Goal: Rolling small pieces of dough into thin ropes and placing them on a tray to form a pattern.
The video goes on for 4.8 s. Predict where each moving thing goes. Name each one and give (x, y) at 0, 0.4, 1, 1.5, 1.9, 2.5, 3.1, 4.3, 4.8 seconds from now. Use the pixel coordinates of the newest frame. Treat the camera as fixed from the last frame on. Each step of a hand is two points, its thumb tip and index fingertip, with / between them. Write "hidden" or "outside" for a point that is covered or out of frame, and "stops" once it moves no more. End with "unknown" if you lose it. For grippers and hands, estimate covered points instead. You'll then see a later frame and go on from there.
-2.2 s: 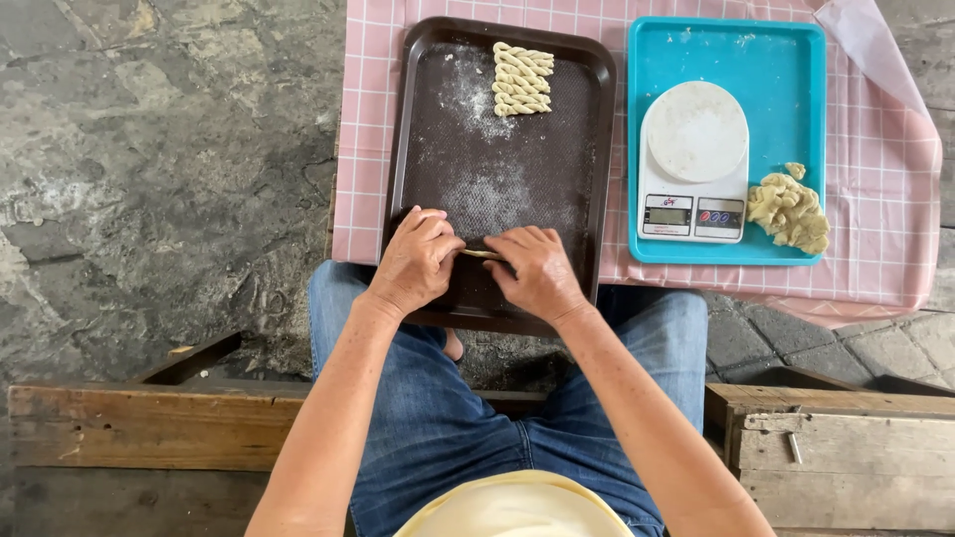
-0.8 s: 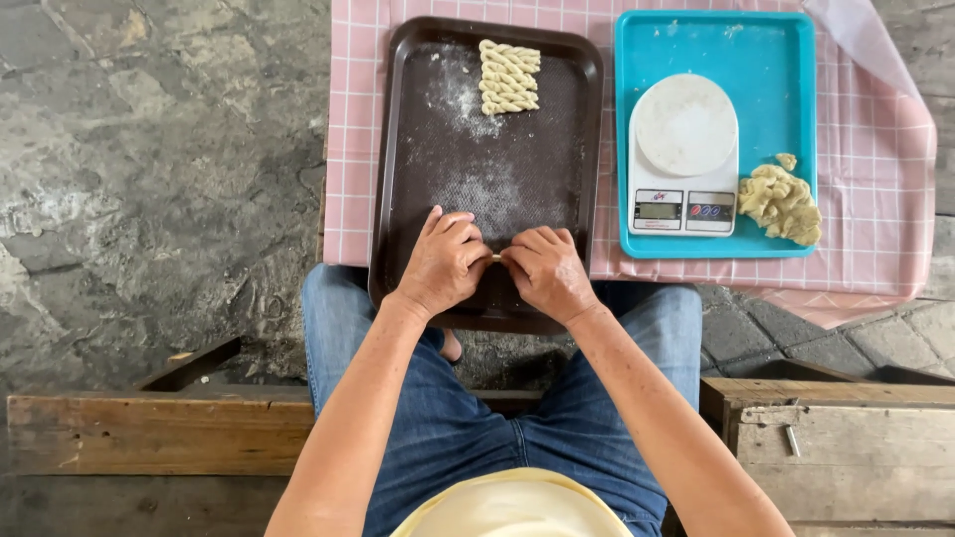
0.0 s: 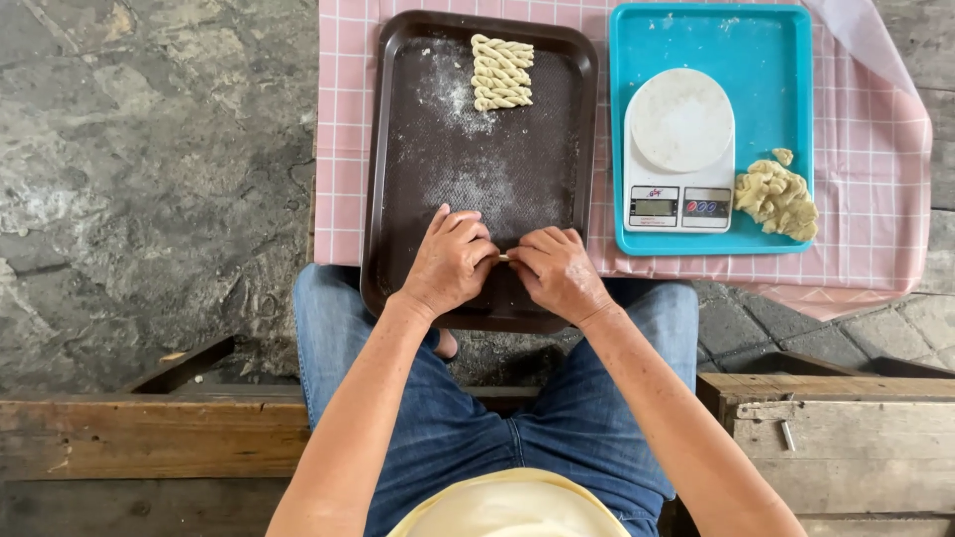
thin dough rope: (503, 258) (508, 256) (514, 258) (512, 260) (497, 238) (491, 238) (498, 242) (509, 245) (513, 245)
left hand: (500, 257)/(491, 258) (499, 255)/(492, 257) (502, 257)/(493, 257) (498, 265)/(500, 247) (474, 237)/(472, 238) (493, 242)/(485, 243) stops
right hand: (513, 261)/(516, 259) (522, 257)/(524, 259) (535, 261)/(536, 260) (528, 263)/(527, 251) (520, 242)/(520, 241) (497, 243)/(499, 243) (514, 243)/(514, 244) (536, 244)/(539, 250) (548, 251)/(548, 254)

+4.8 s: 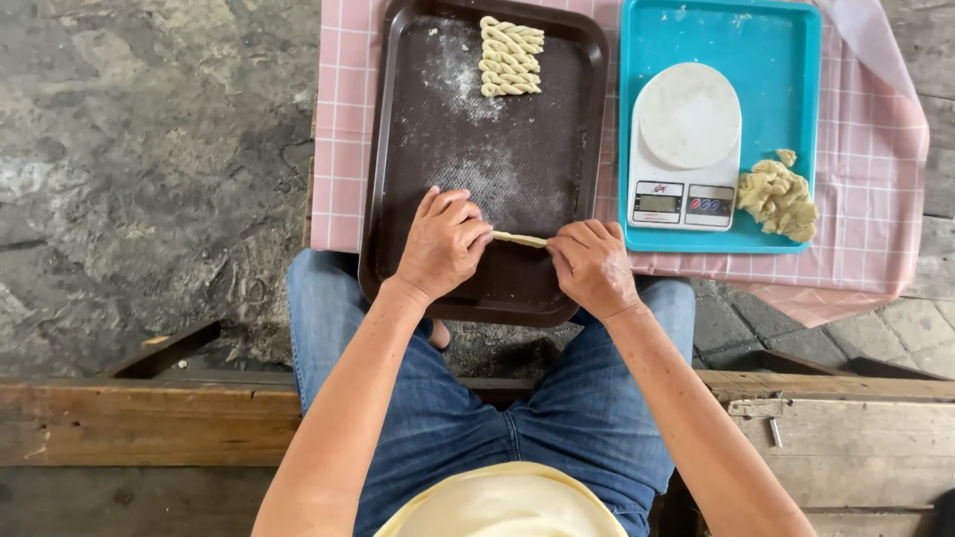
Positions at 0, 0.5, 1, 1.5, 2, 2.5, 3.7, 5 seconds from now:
thin dough rope: (515, 237) (494, 235) (494, 234) (498, 238) (497, 233) (497, 227) hidden (496, 231)
left hand: (491, 232)/(485, 233) (459, 233)/(461, 218) (468, 239)/(468, 224) (470, 232)/(467, 232) (485, 277)/(503, 229) (493, 278)/(503, 223) (507, 173)/(503, 126) (501, 299)/(498, 249)
right hand: (550, 244)/(551, 247) (566, 261)/(562, 251) unknown

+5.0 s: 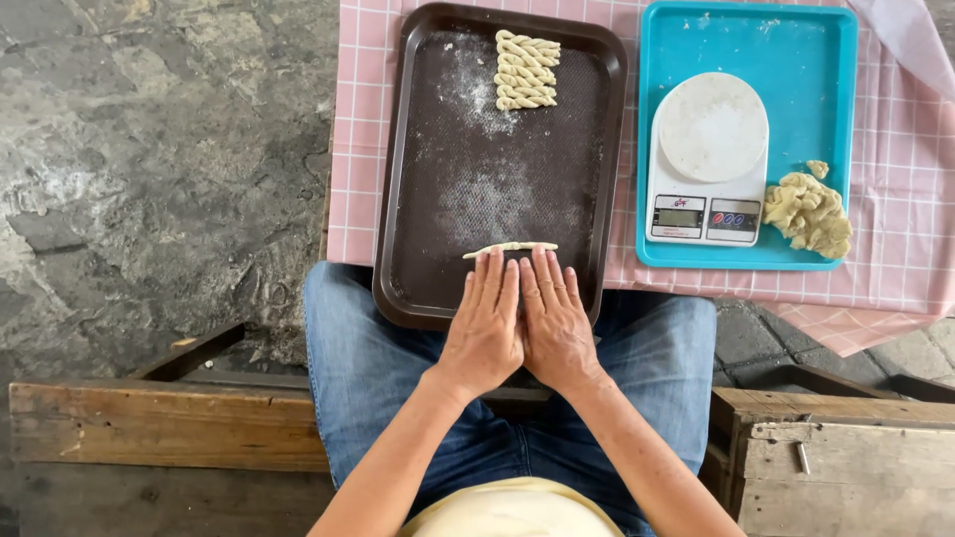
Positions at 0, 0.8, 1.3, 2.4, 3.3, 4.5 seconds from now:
thin dough rope: (510, 246) (511, 214) (513, 221) hidden (515, 221) (509, 225)
left hand: (514, 314)/(512, 264) (542, 194)/(522, 144) (551, 198)/(544, 145) (558, 227)/(549, 180) (549, 209)/(552, 156) (475, 227)/(480, 214)
right hand: (518, 317)/(523, 263) (570, 208)/(595, 160) (571, 208)/(585, 160) (575, 213)/(583, 160) (576, 210)/(584, 162) (544, 234)/(547, 225)

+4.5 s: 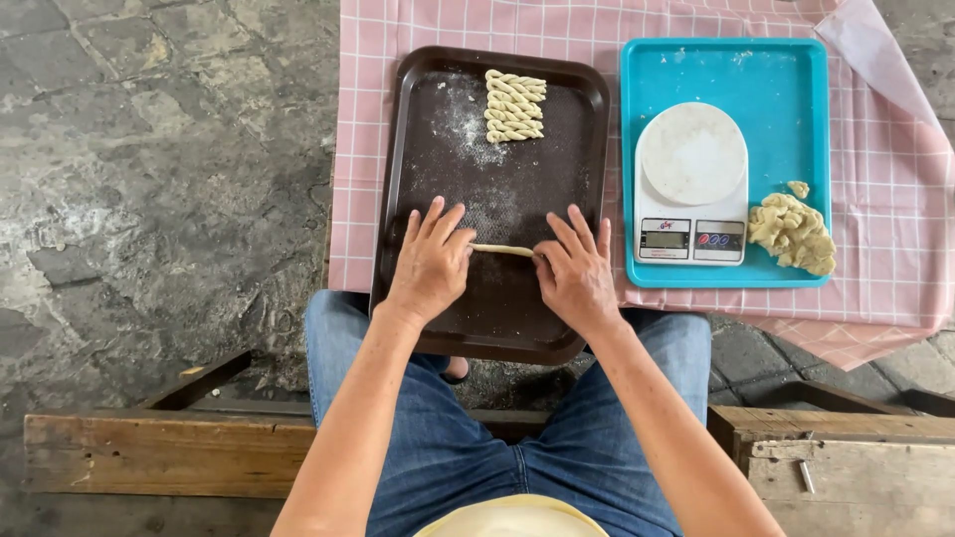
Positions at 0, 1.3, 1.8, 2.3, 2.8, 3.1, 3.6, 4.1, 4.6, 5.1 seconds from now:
thin dough rope: (501, 249) (504, 245) (504, 254) (499, 273) (507, 217) (501, 228) (506, 239) (510, 233) (509, 239) (507, 226)
left hand: (469, 252)/(473, 239) (553, 206)/(542, 159) (551, 222)/(540, 173) (545, 264)/(541, 214) (526, 211)/(512, 155) (545, 267)/(537, 217) (541, 281)/(537, 230) (494, 246)/(495, 222) (502, 283)/(504, 234) (502, 255)/(503, 204)
right hand: (536, 257)/(538, 248) (576, 227)/(570, 177) (574, 228)/(568, 178) (575, 228)/(566, 177) (576, 227)/(565, 179) (575, 227)/(566, 180) (572, 225)/(565, 179) (563, 230)/(553, 196) (511, 286)/(515, 242) (509, 262)/(517, 211)

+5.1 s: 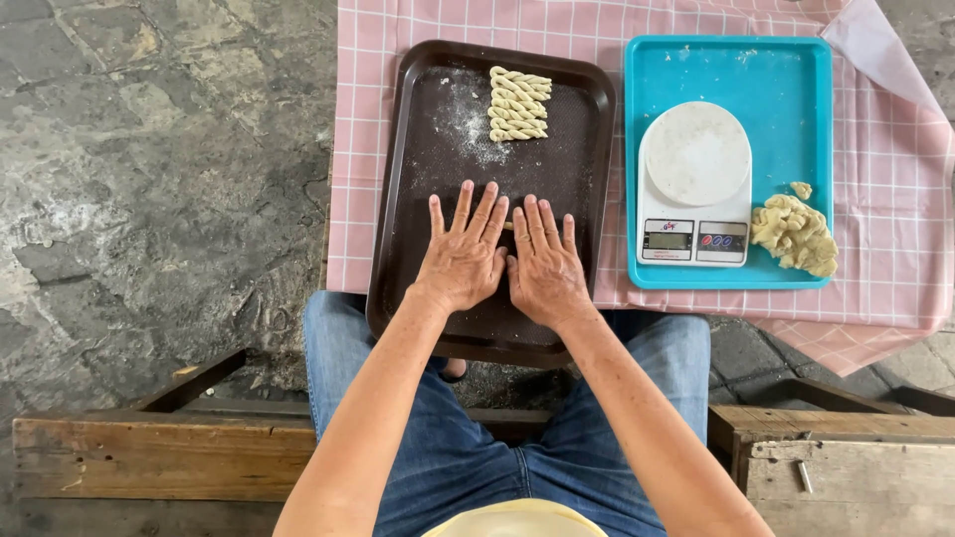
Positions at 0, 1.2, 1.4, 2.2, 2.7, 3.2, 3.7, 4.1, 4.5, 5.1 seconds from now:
thin dough rope: (507, 225) (500, 245) (501, 236) (503, 223) (501, 263) (512, 235) (507, 259) (501, 261) (509, 250) (509, 228)
left hand: (503, 255)/(504, 203) (498, 308)/(493, 253) (499, 292)/(494, 238) (490, 250)/(502, 196) (524, 251)/(511, 198) (546, 195)/(531, 140) (519, 253)/(517, 204) (531, 310)/(524, 258) (540, 289)/(533, 236) (560, 229)/(553, 186)
right hand: (509, 261)/(517, 211) (506, 304)/(513, 257) (505, 289)/(514, 243) (502, 248)/(514, 199) (558, 221)/(573, 179) (567, 211)/(568, 176) (566, 210)/(565, 177) (572, 211)/(570, 180) (574, 216)/(572, 181) (578, 218)/(578, 176)

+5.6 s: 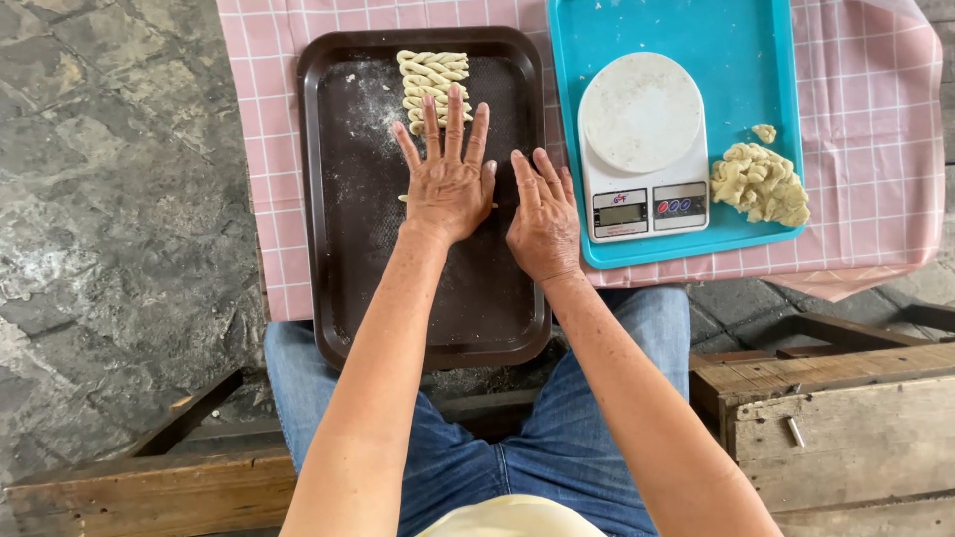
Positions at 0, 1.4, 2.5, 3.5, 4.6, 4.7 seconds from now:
thin dough rope: (448, 201) (448, 290) (444, 243) (447, 257) (436, 212) (433, 214)
left hand: (493, 163)/(484, 107) (490, 342)/(483, 285) (424, 180)/(404, 138) (446, 325)/(449, 268) (435, 244)/(424, 190) (439, 250)/(428, 197)
right hand: (528, 199)/(516, 155) (525, 205)/(516, 153) (465, 176)/(477, 128) (467, 320)/(455, 270) (468, 241)/(466, 189) (491, 226)/(487, 179)

